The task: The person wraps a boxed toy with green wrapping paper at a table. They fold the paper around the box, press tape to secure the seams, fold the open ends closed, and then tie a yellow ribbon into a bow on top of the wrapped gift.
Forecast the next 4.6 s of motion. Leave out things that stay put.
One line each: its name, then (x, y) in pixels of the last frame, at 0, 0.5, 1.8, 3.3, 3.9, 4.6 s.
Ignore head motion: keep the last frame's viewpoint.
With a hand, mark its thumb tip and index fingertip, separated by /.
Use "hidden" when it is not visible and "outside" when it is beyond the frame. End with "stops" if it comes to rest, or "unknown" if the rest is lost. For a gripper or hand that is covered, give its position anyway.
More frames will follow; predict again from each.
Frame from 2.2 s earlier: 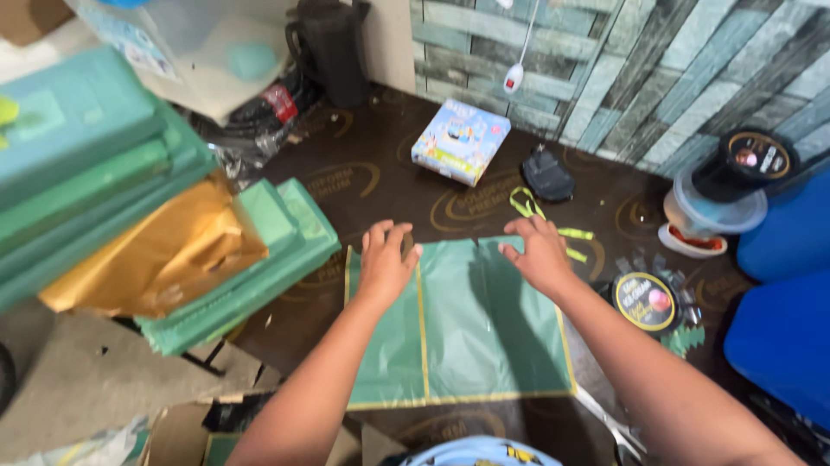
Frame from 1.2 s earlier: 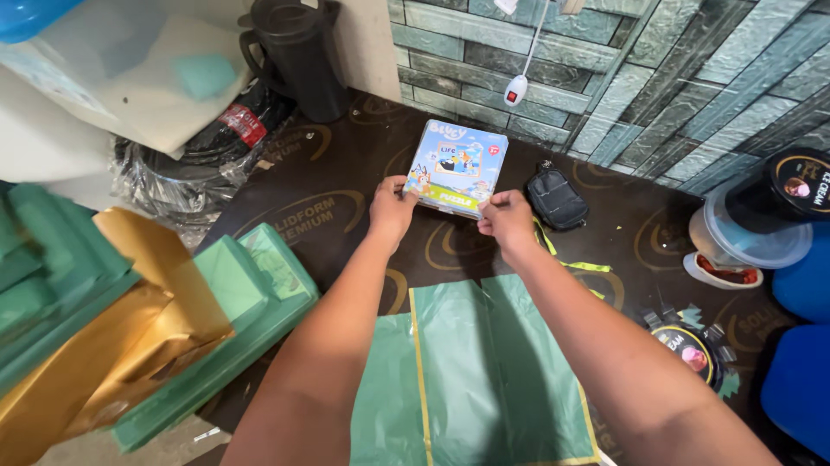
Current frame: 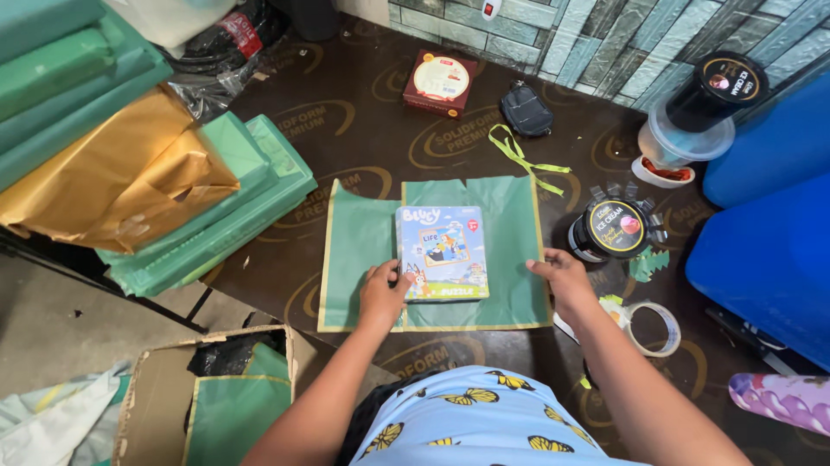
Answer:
Bluey puzzle box: (442, 252) (464, 265) (465, 263) (463, 265) hidden hidden
green wrapping paper with yellow stripes: (434, 256) (427, 262) (452, 263) (459, 259) (480, 256) (480, 260)
left hand: (411, 277)/(398, 264) (428, 282)/(416, 264) (445, 287)/(436, 253) (407, 257)/(404, 238) (485, 280)/(484, 256) (476, 273)/(494, 264)
right hand: (530, 265)/(533, 252) (505, 277)/(505, 246) (493, 301)/(493, 262) (478, 316)/(486, 273) (483, 315)/(497, 266) (493, 318)/(496, 273)

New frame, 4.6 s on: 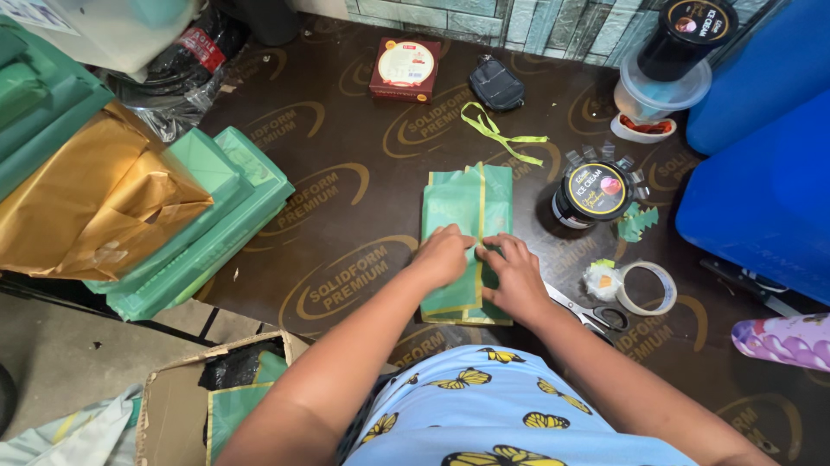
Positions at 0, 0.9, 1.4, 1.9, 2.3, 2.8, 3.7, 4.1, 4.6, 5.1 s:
green wrapping paper with yellow stripes: (467, 239) (464, 245) (463, 243) (472, 239) (481, 228) stops
piece of clear tape: hidden hidden hidden hidden hidden (580, 173) (580, 171) (503, 225) (493, 231) (493, 230)
left hand: (459, 254)/(476, 242) (426, 314)/(427, 308) (459, 277)/(462, 238) (468, 280)/(476, 242) (483, 265)/(486, 227) stops
right hand: (482, 295)/(479, 250) (478, 291)/(479, 250) (481, 292)/(483, 242) (493, 283)/(497, 234) (507, 268)/(499, 221) (577, 183)/(581, 170) (583, 171)/(584, 164) (509, 224)/(514, 219) (502, 233)/(502, 227) (494, 235)/(512, 200)

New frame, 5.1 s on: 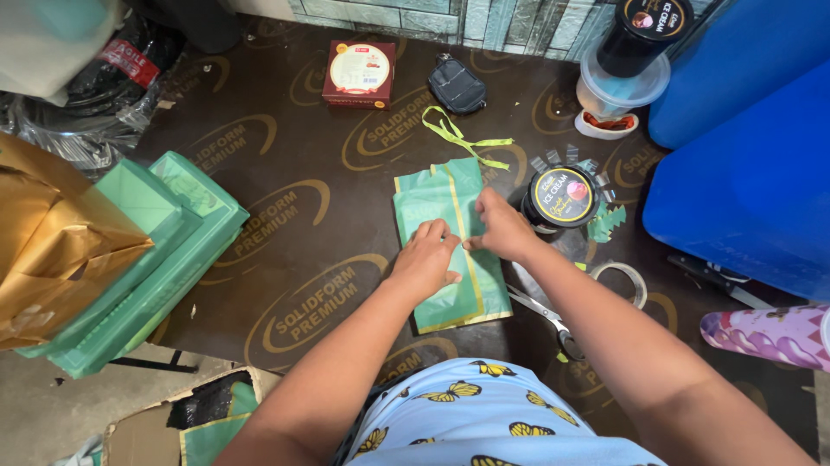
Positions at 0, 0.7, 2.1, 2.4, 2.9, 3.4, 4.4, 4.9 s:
green wrapping paper with yellow stripes: (451, 245) (451, 245) (412, 277) (417, 266) (421, 271) (414, 275) (425, 277) (421, 276)
left hand: (455, 282)/(457, 245) (453, 283)/(462, 238) (392, 290)/(396, 270) (392, 248)/(412, 217) (398, 265)/(400, 215) (414, 225)/(412, 203) (435, 239)/(418, 197) (434, 229)/(423, 206)
right hand: (465, 249)/(480, 211) (467, 246)/(483, 219) (451, 275)/(440, 261) (453, 341)/(442, 323) (487, 277)/(498, 266) (478, 263)/(492, 249) (494, 228)/(507, 232) (477, 248)/(486, 243)

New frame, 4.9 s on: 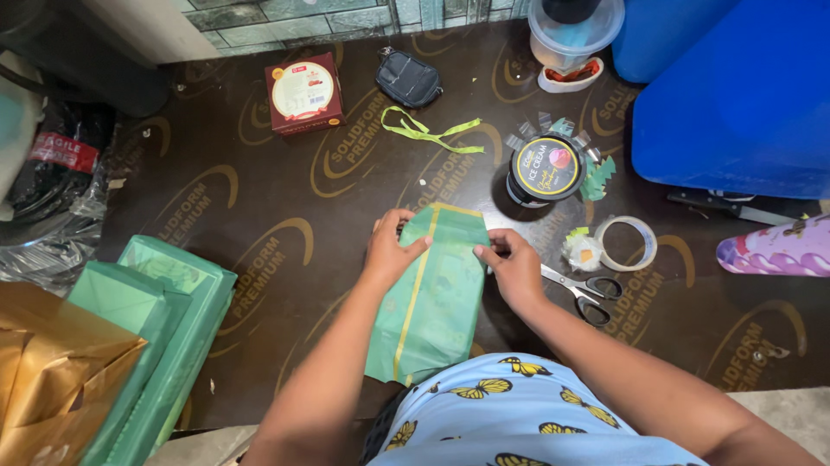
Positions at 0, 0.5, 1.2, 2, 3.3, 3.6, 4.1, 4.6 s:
green wrapping paper with yellow stripes: (429, 293) (428, 301) (431, 304) (428, 304) (431, 308) stops
left hand: (429, 242)/(411, 220) (428, 230)/(416, 226) (427, 232)/(417, 237) (408, 233)/(400, 217) (444, 258)/(433, 247) stops
right hand: (477, 250)/(486, 241) (479, 240)/(486, 244) (471, 248)/(480, 250) (467, 253)/(471, 241) (467, 254)/(469, 251) (466, 254)/(474, 252) (464, 242)/(471, 234) (463, 246)/(461, 239)

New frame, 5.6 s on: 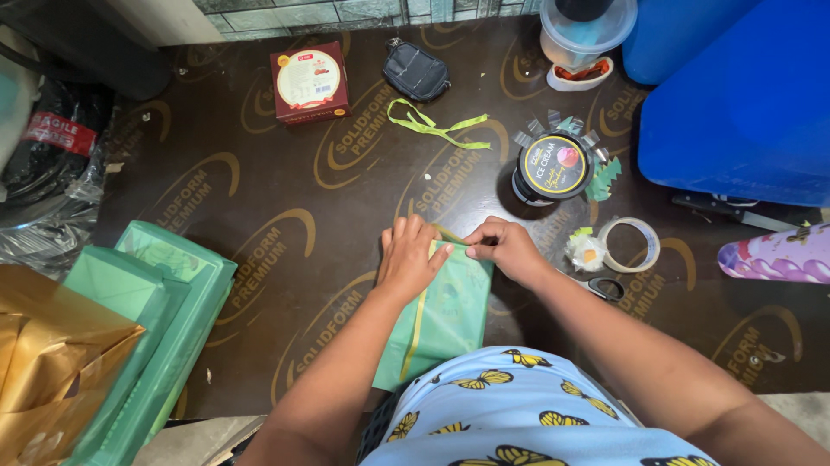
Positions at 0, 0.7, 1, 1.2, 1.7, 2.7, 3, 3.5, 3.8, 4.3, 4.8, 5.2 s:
green wrapping paper with yellow stripes: (437, 304) (436, 307) (436, 307) (433, 307) (436, 306) (451, 293) (452, 293) (453, 290) (458, 286) stops
piece of clear tape: hidden hidden hidden hidden hidden hidden hidden (587, 153) (592, 160) (571, 159) (463, 228) (460, 229)
left hand: (451, 251)/(437, 239) (451, 252)/(432, 241) (451, 253)/(430, 248) (449, 253)/(425, 241) (432, 244)/(415, 229) (445, 223)/(419, 215) (444, 222)/(417, 214) (446, 221)/(418, 212) (450, 220)/(423, 211) stops
right hand: (468, 254)/(466, 246) (467, 256)/(466, 244) (466, 269)/(463, 250) (468, 274)/(462, 252) (467, 272)/(460, 253) (476, 273)/(474, 237) (486, 263)/(482, 235) (591, 149)/(599, 152) (599, 148)/(600, 151) (579, 153)/(586, 154) (469, 230)/(474, 227) (465, 234)/(471, 229)

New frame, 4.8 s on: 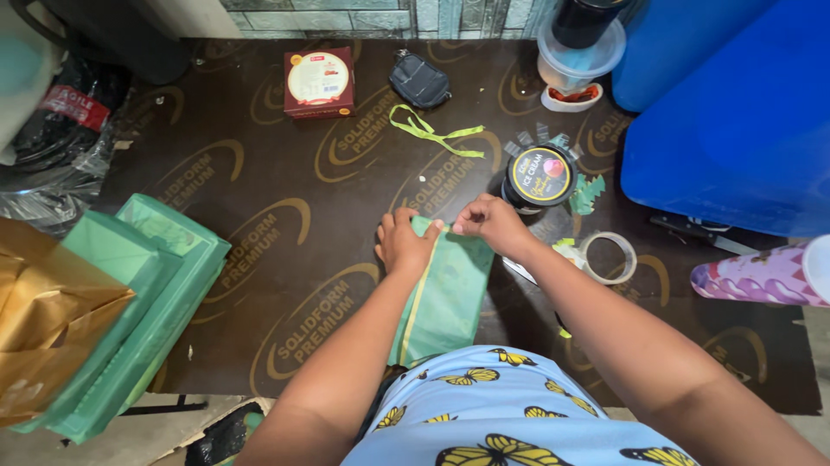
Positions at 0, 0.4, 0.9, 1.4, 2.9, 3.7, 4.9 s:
green wrapping paper with yellow stripes: (444, 287) (444, 287) (442, 287) (444, 286) (401, 268) (418, 264) (460, 236)
left hand: (440, 226)/(415, 215) (441, 225)/(416, 214) (440, 226)/(415, 215) (440, 226)/(415, 216) (363, 281)/(360, 272) (391, 291)/(373, 280) (401, 260)/(391, 238)
right hand: (456, 232)/(460, 229) (452, 236)/(458, 232) (450, 237)/(457, 229) (457, 214)/(460, 224) (451, 244)/(428, 211) (465, 277)/(457, 240) (509, 242)/(525, 208)

